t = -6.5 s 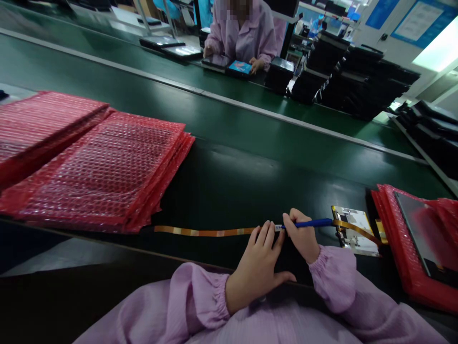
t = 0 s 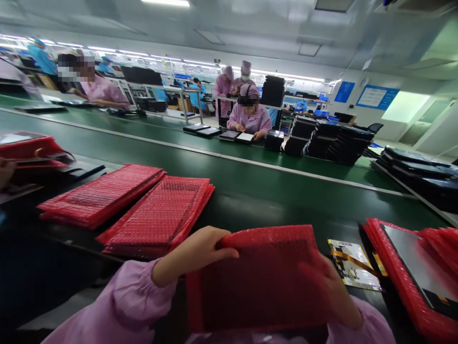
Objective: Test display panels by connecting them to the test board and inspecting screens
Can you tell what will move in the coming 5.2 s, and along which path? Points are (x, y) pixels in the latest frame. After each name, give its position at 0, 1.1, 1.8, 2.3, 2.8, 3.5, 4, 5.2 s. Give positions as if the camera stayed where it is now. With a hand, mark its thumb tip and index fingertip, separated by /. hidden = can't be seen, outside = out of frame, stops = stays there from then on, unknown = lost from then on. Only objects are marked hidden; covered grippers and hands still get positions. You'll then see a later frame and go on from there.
orange flex cable: (354, 261) (354, 261) (354, 261) (354, 261) (356, 252) (302, 254) (293, 250) (284, 245)
red bubble-wrap sleeve: (254, 277) (254, 237) (246, 241) (272, 248) stops
left hand: (238, 252)/(223, 254) (224, 250)/(235, 247) (252, 293)/(251, 291) (246, 295)/(244, 297) (258, 292)/(256, 250) (267, 255)/(271, 261) (282, 284)/(278, 262) (260, 295)/(269, 288)

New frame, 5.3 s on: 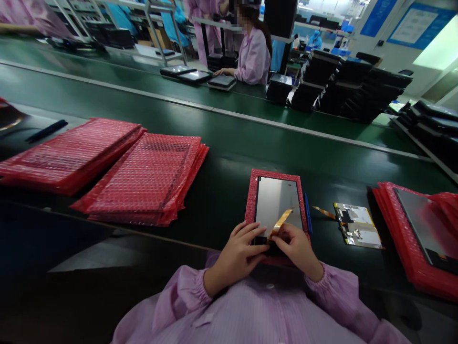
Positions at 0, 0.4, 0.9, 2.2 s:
left hand: (263, 255)/(271, 251) (263, 255)/(270, 250) (263, 254)/(270, 251) (261, 256)/(257, 220)
right hand: (273, 238)/(269, 236) (273, 238)/(267, 235) (271, 238)/(267, 235) (281, 246)/(277, 229)

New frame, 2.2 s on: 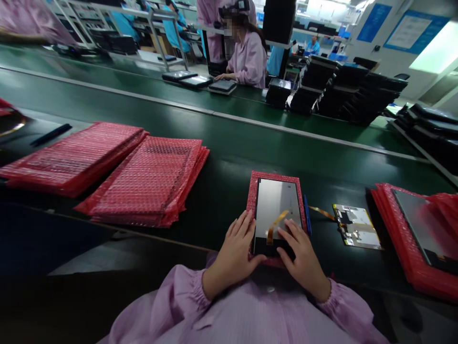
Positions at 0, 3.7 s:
display panel: (278, 216) (271, 232)
right hand: (280, 247)/(277, 230) (340, 279)/(327, 239)

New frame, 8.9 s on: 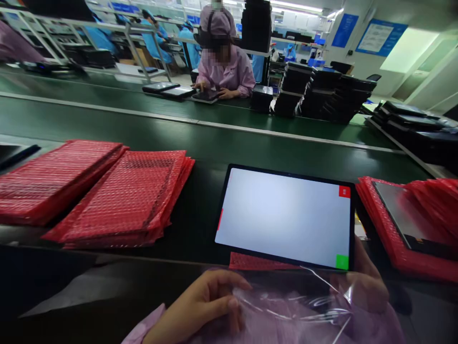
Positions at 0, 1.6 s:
display panel: (285, 218) (275, 208)
clear protective film: (293, 306) (258, 278)
left hand: (240, 300)/(250, 290) (221, 256)/(223, 244)
right hand: (344, 271)/(338, 232) (319, 268)/(324, 224)

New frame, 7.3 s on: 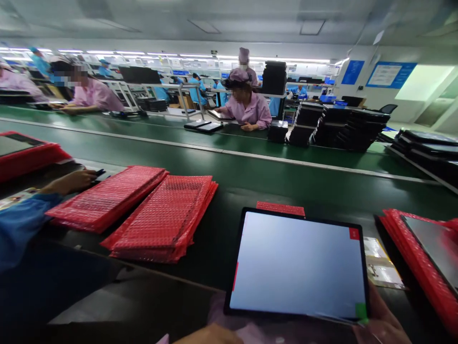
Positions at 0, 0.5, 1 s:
clear protective film: hidden (278, 319) (260, 288)

